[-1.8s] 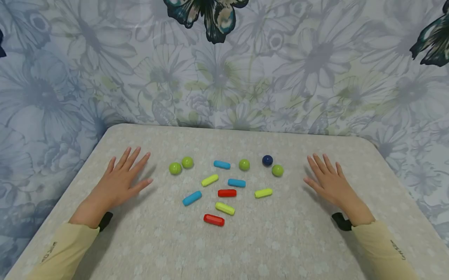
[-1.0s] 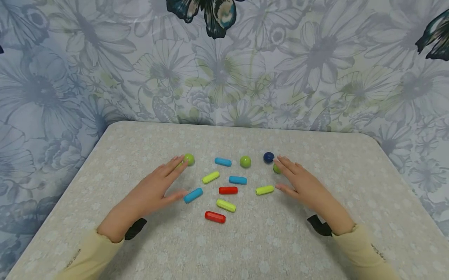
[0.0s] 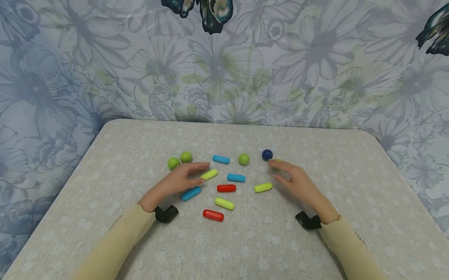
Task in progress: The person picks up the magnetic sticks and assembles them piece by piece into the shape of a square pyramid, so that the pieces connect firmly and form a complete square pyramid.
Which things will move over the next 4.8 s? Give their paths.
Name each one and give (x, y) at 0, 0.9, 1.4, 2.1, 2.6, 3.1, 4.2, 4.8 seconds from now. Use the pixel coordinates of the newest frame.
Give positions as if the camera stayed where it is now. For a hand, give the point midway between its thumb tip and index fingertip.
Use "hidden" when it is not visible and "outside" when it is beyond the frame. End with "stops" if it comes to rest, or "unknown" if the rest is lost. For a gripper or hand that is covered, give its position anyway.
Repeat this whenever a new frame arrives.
green magnetic ball: (278, 163) (278, 164) (277, 164) (279, 192) (261, 205) stops
green magnetic ball: (173, 163) (173, 163) (173, 163) (173, 163) (173, 163) (173, 163) (182, 173) (222, 207)
yellow magnetic stick: (209, 175) (235, 192) (257, 219) (244, 205) stops
left hand: (202, 173) (226, 193) (250, 219) (237, 206) (237, 204) (229, 192) (179, 173) (219, 207)
right hand: (265, 170) (269, 162) (269, 163) (269, 191) (252, 205) stops

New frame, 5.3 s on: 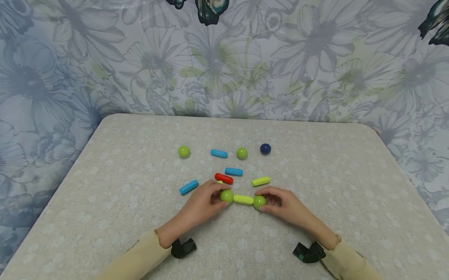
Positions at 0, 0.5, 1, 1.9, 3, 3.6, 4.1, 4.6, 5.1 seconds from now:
green magnetic ball: (260, 202) (249, 223) (253, 231) stops
green magnetic ball: (227, 196) (234, 191) (245, 194) (245, 195) (246, 194) (247, 195) stops
yellow magnetic stick: (243, 199) (241, 206) (248, 212) stops
yellow magnetic stick: hidden hidden hidden (214, 186) (224, 191) (231, 194) stops
left hand: (224, 196) (230, 191) (238, 190) (209, 186) (220, 193) (228, 195) (226, 188) (182, 150) (183, 157)
right hand: (252, 202) (242, 216) (240, 194) (239, 194) (240, 193) (241, 192) stops

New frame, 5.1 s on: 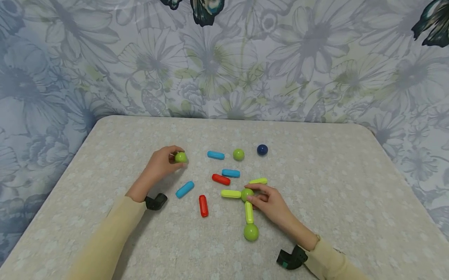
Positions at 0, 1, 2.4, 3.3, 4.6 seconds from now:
green magnetic ball: (251, 233) (251, 233) (237, 241) (203, 222) (204, 226)
green magnetic ball: (247, 195) (248, 195) (256, 207) (239, 217) (241, 226)
green magnetic ball: (181, 158) (215, 193) (230, 186) (235, 184) (237, 188)
yellow magnetic stick: (249, 213) (249, 213) (247, 224) (221, 221) (223, 226)
yellow magnetic stick: (231, 194) (231, 194) (242, 197) (237, 201) (240, 207)
left hand: (179, 159) (212, 194) (231, 239) (199, 224) (216, 186)
right hand: (240, 192) (241, 192) (243, 207) (230, 183) (231, 186)

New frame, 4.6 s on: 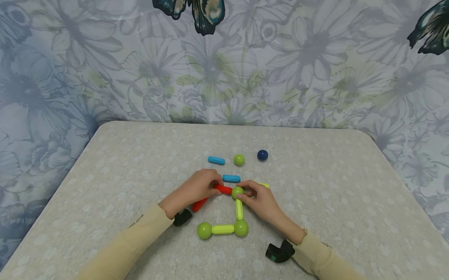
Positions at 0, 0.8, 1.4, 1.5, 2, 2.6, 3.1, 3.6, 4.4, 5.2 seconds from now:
green magnetic ball: (239, 159) (239, 159) (239, 159) (239, 159) (239, 159) (239, 159) (239, 159) (239, 159) (237, 163) (211, 186)
red magnetic stick: (224, 189) (213, 182) (203, 188) (201, 189) (192, 194) stops
blue magnetic stick: (232, 179) (232, 179) (232, 179) (232, 179) (226, 182) (224, 182) (226, 193) stops
left hand: (216, 191) (205, 184) (223, 178) (223, 179) (217, 183) (215, 183) (216, 194) (217, 187) (232, 164) (208, 188)

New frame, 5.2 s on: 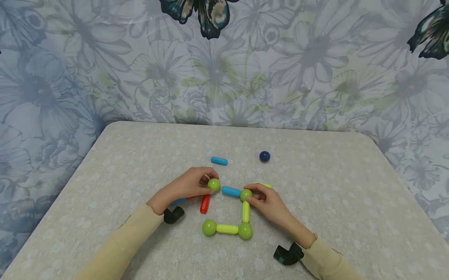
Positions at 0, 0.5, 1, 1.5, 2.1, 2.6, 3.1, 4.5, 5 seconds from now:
green magnetic ball: (210, 227) (213, 219) (216, 218) (220, 223) (224, 228) stops
green magnetic ball: (246, 231) (247, 228) (250, 228) (259, 230) stops
green magnetic ball: (246, 195) (252, 193) (256, 194) stops
green magnetic ball: (214, 185) (223, 183) (227, 184) (227, 190) (228, 189) (228, 189) (228, 189) (228, 189) (230, 181)
yellow magnetic stick: (227, 229) (229, 223) (234, 223) (241, 229) stops
yellow magnetic stick: (246, 212) (250, 209) (254, 210) (259, 212) stops
yellow magnetic stick: (265, 185) (265, 185) (265, 185) (265, 185) (263, 184) (258, 172) (224, 165) (226, 207) (226, 208)
blue magnetic stick: (232, 191) (238, 189) (242, 189) (243, 193) (243, 192) (243, 192) (243, 192) (243, 192) (244, 188)
left hand: (211, 187) (213, 182) (214, 215) unknown
right hand: (239, 193) (245, 192) (250, 193) stops

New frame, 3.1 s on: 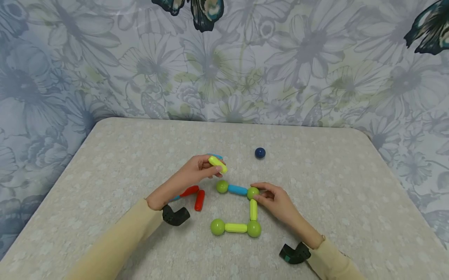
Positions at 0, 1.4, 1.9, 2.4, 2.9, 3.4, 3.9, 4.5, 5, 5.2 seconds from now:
green magnetic ball: (217, 227) (217, 227) (217, 227) (217, 227) (217, 227) (218, 209) stops
green magnetic ball: (254, 229) (254, 229) (254, 229) (254, 229) (254, 229) (252, 210) stops
green magnetic ball: (253, 193) (253, 193) (253, 193) (253, 193) (253, 192) (249, 178) stops
green magnetic ball: (222, 187) (222, 187) (224, 179) (223, 182) (221, 192) (219, 178) stops
yellow magnetic stick: (236, 228) (236, 228) (236, 228) (236, 228) (236, 228) (235, 209) stops
yellow magnetic stick: (253, 209) (253, 209) (253, 209) (253, 209) (253, 209) (251, 193) stops
yellow magnetic stick: (218, 164) (220, 207) (220, 207) (221, 206) (221, 207) (219, 192) stops
red magnetic stick: (200, 201) (200, 201) (200, 201) (200, 201) (200, 201) (200, 201) (200, 201) (197, 188) (210, 188) (215, 191)
blue magnetic stick: (238, 190) (238, 190) (239, 186) (238, 188) (237, 192) (234, 178) stops
left hand: (217, 168) (216, 207) (213, 191) (216, 192) (215, 197) (212, 182) (194, 186) (197, 190) (208, 184) (211, 187)
right hand: (247, 191) (247, 191) (247, 191) (246, 192) (247, 190) (243, 177) stops

